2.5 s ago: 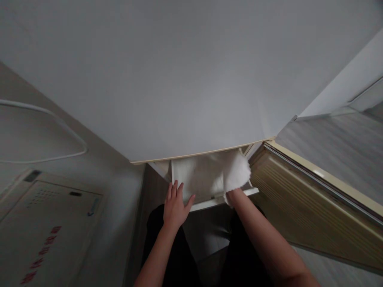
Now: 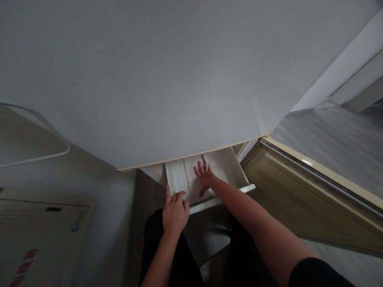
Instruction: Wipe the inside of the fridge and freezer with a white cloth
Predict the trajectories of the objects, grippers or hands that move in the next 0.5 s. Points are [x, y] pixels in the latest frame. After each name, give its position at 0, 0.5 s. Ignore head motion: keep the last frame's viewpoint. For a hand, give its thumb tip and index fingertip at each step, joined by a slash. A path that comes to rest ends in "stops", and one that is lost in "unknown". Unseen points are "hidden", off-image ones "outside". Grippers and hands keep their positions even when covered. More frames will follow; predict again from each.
white cloth: [197, 175] [184, 178]
right hand: [201, 196]/[194, 167] [187, 196]/[177, 180]

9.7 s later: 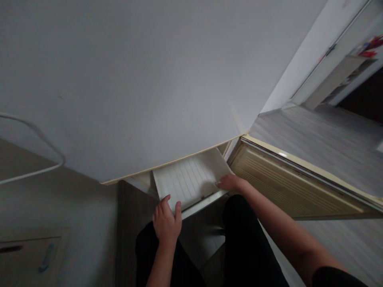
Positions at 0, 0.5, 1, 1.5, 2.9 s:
white cloth: hidden [177, 205] [166, 213] [218, 186] [227, 185]
left hand: [178, 203]/[169, 197] [156, 225]/[162, 212] [118, 241]/[141, 223] [166, 212]/[164, 206] [170, 208]/[170, 205]
right hand: [217, 186]/[222, 186] [168, 238]/[165, 222] [157, 248]/[157, 235] [214, 203]/[212, 196] [218, 195]/[217, 189]

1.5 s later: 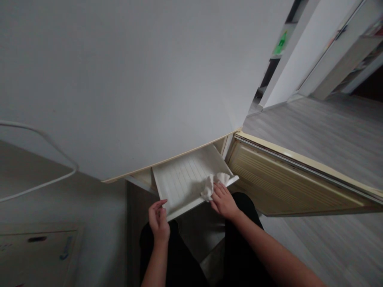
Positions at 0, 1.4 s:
white cloth: [214, 183] [222, 182]
right hand: [210, 200]/[208, 193] [214, 191]/[213, 186]

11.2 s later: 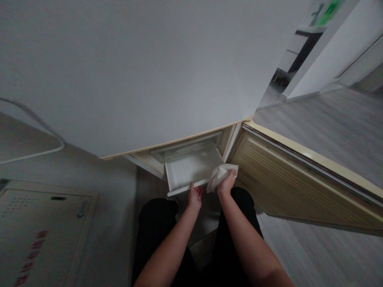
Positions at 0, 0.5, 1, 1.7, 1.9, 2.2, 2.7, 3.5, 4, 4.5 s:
white cloth: [221, 175] [215, 169] [184, 176] [187, 167] [205, 164] [190, 169] [189, 172] [188, 174] [185, 176] [207, 169]
left hand: [192, 182]/[197, 183] [198, 193]/[201, 195] [184, 187]/[175, 180] [185, 192]/[178, 183] [186, 192]/[178, 183] [185, 192]/[177, 183] [184, 193]/[177, 184] stops
right hand: [234, 170]/[229, 169] [221, 162]/[218, 160] [184, 181]/[184, 178] [184, 170]/[185, 160] [199, 166]/[204, 155] [186, 175]/[192, 161] [189, 183]/[186, 169] [187, 192]/[180, 174] [193, 192]/[182, 179] [215, 183]/[203, 164]

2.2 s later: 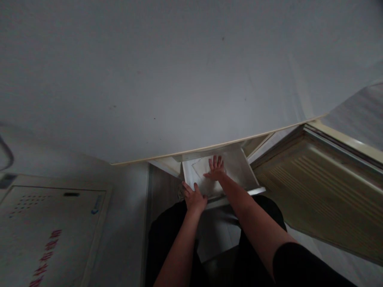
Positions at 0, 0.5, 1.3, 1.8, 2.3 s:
white cloth: [207, 168] [206, 172] [206, 174] [202, 175] [226, 170]
right hand: [203, 175]/[210, 160] [206, 184]/[203, 167] [204, 194]/[196, 173] [211, 194]/[199, 179] [236, 187]/[222, 164]

